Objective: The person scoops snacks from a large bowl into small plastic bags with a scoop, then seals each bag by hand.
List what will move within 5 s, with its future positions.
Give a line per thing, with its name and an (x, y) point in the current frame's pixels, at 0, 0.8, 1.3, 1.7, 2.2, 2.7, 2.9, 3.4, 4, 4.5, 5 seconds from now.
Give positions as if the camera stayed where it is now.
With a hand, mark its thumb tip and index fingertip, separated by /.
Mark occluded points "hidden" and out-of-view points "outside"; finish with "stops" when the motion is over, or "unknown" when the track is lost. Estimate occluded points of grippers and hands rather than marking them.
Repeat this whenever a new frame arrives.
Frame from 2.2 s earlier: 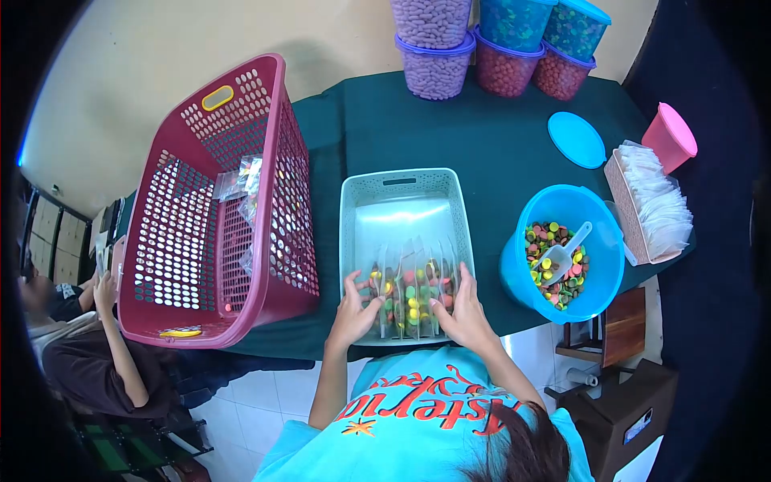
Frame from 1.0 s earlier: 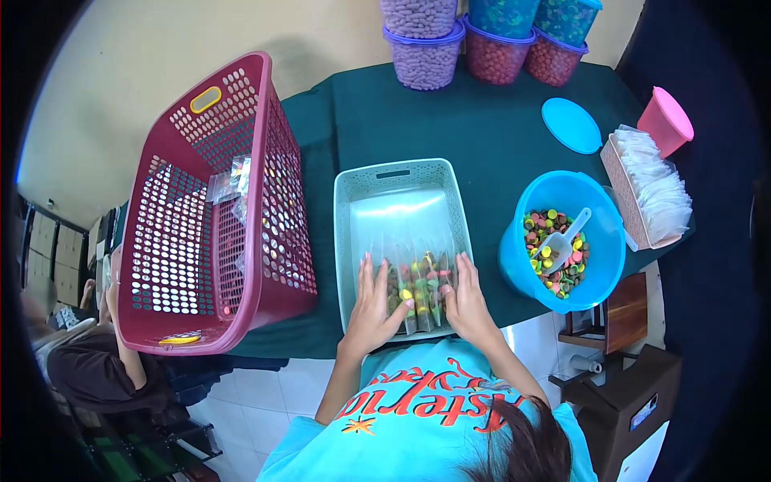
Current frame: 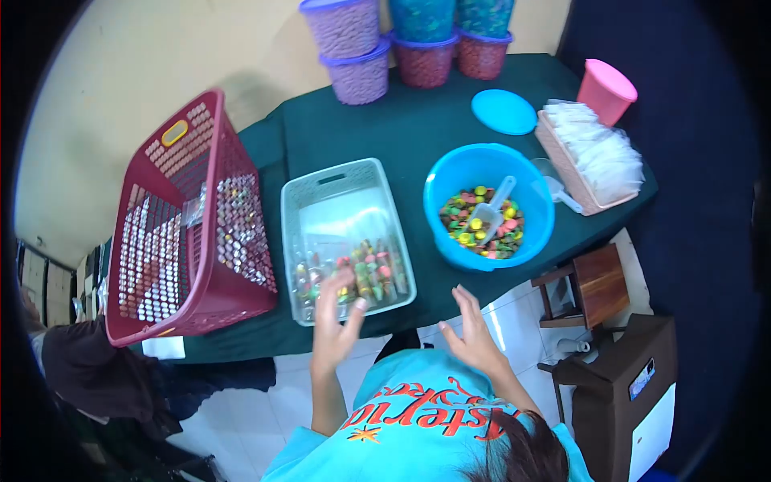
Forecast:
clear zip bag: hidden hidden hidden hidden hidden (623, 164) (613, 190) (585, 312) (553, 332) (505, 296) (456, 270)
left hand: (356, 300)/(339, 272) (600, 372)/(601, 356) (633, 235)/(631, 216) (634, 218)/(629, 196) (637, 197)/(625, 186) (647, 204)/(636, 187) (643, 226)/(624, 209) (590, 339)/(577, 273) (555, 360)/(516, 289) (520, 320)/(481, 261) (467, 287)/(458, 233)
right hand: (443, 325)/(456, 291) (587, 378)/(587, 378) (646, 276)/(644, 273) (639, 222)/(636, 215) (645, 201)/(637, 200) (623, 183)/(607, 169) (615, 202)/(605, 196) (584, 310)/(575, 309) (572, 290)/(564, 270) (515, 293)/(498, 267) (476, 269)/(480, 261)

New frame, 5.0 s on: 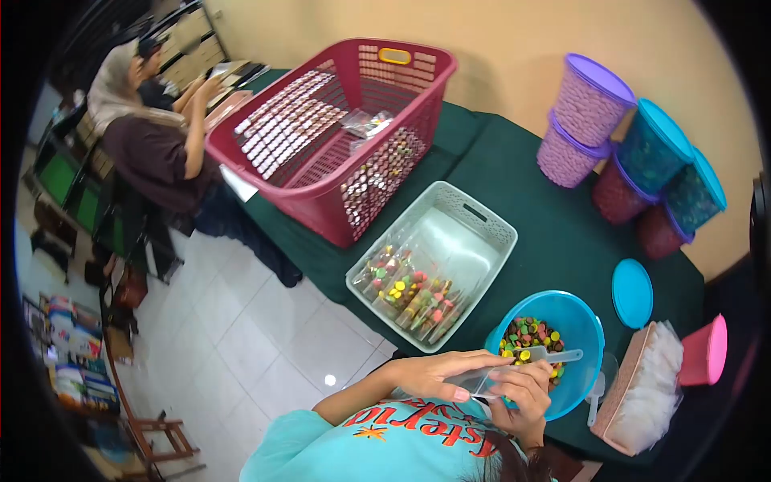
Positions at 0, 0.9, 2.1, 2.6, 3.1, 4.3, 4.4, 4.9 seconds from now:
clear zip bag: (475, 381) (488, 370) (528, 402) (551, 392) (563, 385) (553, 379) (550, 381) (543, 384)
translucent plastic scoop: (541, 357) (541, 357) (538, 359) (553, 358) (551, 354) (530, 339) (532, 340) (544, 367)
left hand: (466, 402)/(506, 359) (448, 384)/(483, 370) (532, 397)/(536, 374) (549, 397)/(561, 369) (564, 389)/(570, 362) (561, 380)/(558, 346) (557, 380)/(556, 346) (541, 389)/(552, 357)
right hand: (486, 393)/(494, 394) (514, 399)/(528, 396) (558, 363)/(566, 347) (587, 362)/(585, 357) (577, 360)/(579, 349) (555, 338)/(552, 332) (558, 340)/(552, 331) (576, 365)/(566, 360)

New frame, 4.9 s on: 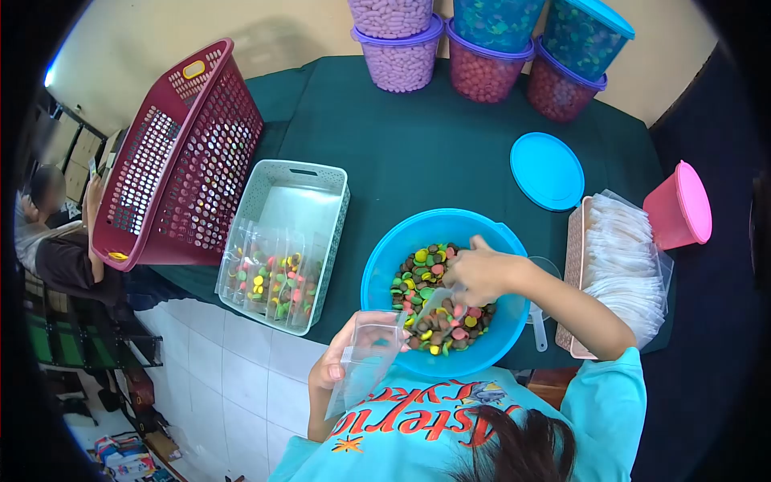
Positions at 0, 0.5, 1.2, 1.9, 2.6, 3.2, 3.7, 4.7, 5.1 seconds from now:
clear zip bag: (365, 360) (288, 376) (431, 296) (420, 285) (419, 286) (418, 285) (421, 283) (365, 301) (364, 302)
translucent plastic scoop: (436, 307) (458, 303) (480, 252) (480, 271) (469, 307) (455, 328) (494, 244) (461, 278) (460, 280)
left hand: (336, 376)/(391, 314) (243, 442)/(280, 318) (447, 326)/(414, 257) (440, 316)/(398, 251) (440, 317)/(394, 248) (440, 317)/(396, 247) (442, 318)/(393, 243) (337, 334)/(326, 245) (284, 313)/(306, 250)
right hand: (464, 300)/(455, 293) (487, 284)/(489, 277) (518, 234)/(529, 226) (498, 261)/(500, 250) (478, 297)/(474, 290) (464, 301)/(457, 300) (527, 217)/(528, 213) (474, 277)/(475, 266) (472, 271)/(466, 256)

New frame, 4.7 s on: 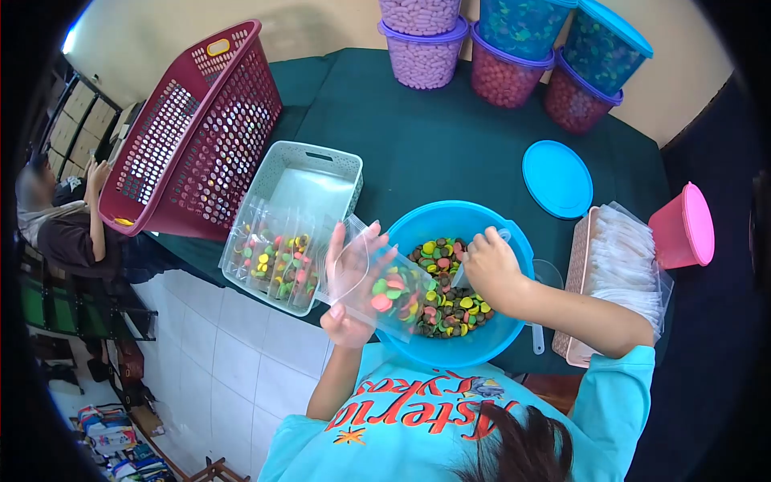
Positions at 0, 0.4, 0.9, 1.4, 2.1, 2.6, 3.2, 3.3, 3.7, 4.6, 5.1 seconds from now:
clear zip bag: (375, 280) (373, 281) (378, 269) (397, 256) (404, 261) (416, 266) (443, 289) (451, 280) (460, 278) (459, 299) (455, 304)
translucent plastic scoop: (466, 272) (466, 274) (469, 299) (449, 319) (484, 262) (449, 214) hidden hidden hidden hidden hidden
left hand: (345, 307)/(340, 223) (292, 285)/(321, 225) (317, 298)/(326, 222) (413, 269)/(385, 213) (436, 284)/(394, 223) (448, 294)/(412, 228) (427, 268)/(434, 249) (433, 270)/(430, 256) (435, 266)/(444, 250) (443, 282)/(450, 273) (452, 289)/(449, 286)
right hand: (479, 272)/(481, 261) (479, 265)/(473, 250) (489, 291)/(483, 284) (473, 302)/(467, 297) (513, 227)/(522, 232) (495, 196)/(509, 188) (469, 269)/(463, 260) (484, 268)/(471, 256) (499, 256)/(489, 254) (480, 284)/(478, 274) (465, 297)/(466, 284)

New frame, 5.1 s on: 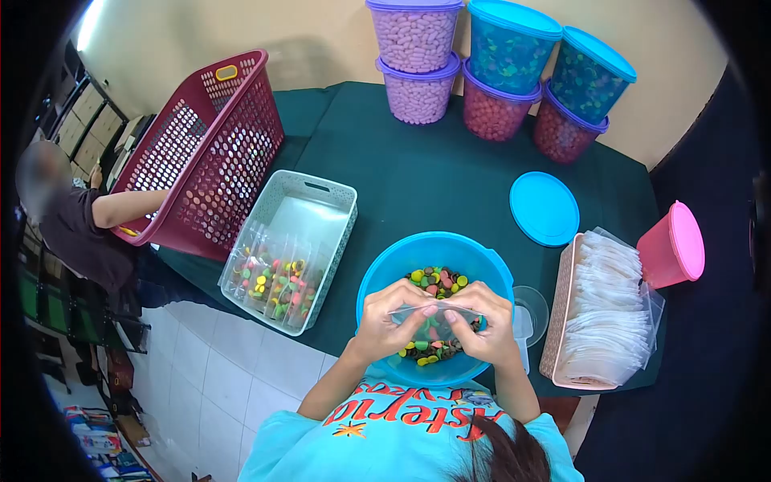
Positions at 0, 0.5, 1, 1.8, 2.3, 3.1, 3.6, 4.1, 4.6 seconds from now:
clear zip bag: (435, 323) (441, 327) (434, 322) (395, 431) (401, 365) (243, 274) (241, 252) (309, 251) (306, 283)
left hand: (433, 310)/(430, 306) (442, 318)/(438, 302) (425, 317)/(422, 312) (357, 437)/(347, 439) (257, 395)/(238, 351) (237, 301)/(253, 279) (235, 270)/(252, 247) (203, 224)/(215, 212) (234, 253)/(233, 233)
right hand: (444, 316)/(445, 304) (448, 315)/(451, 308) (452, 319)/(456, 311) (426, 447)/(434, 421) (402, 391)/(407, 338) (253, 284)/(265, 275) (244, 291)/(260, 277) (293, 298)/(312, 289) (292, 315)/(297, 322)

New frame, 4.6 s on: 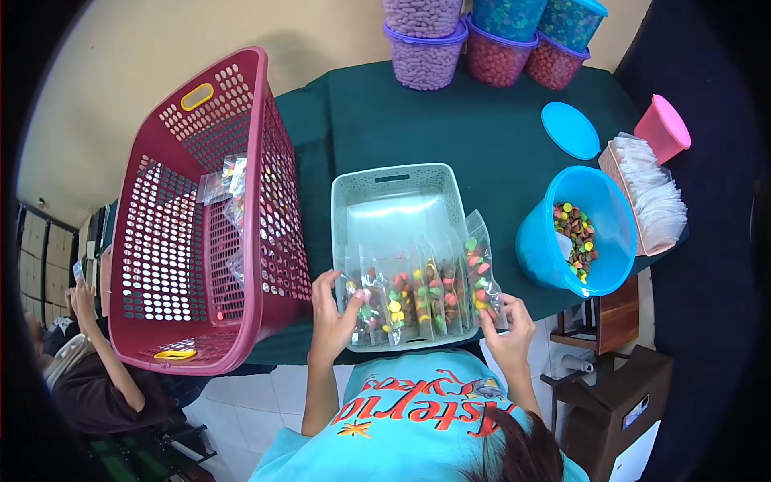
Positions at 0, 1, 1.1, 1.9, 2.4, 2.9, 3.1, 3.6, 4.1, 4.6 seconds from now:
clear zip bag: (479, 272) (450, 281) (448, 282) (460, 294) hidden hidden hidden hidden hidden hidden
left hand: (359, 294)/(336, 273) (365, 312)/(348, 283) (360, 315)/(346, 285) (432, 330)/(418, 280) (484, 342)/(467, 301) (644, 355)/(640, 329) (660, 333)/(656, 315) (676, 255)/(676, 241) (672, 243)/(673, 240) (689, 254)/(689, 224)
right hand: (485, 312)/(497, 314) (454, 309)/(452, 290) (454, 312)/(453, 294) (456, 320)/(464, 292) (529, 364)/(534, 335) (626, 369)/(625, 366) (637, 350)/(637, 353) (671, 284)/(673, 281) (683, 254)/(691, 239) (686, 238)/(685, 234)

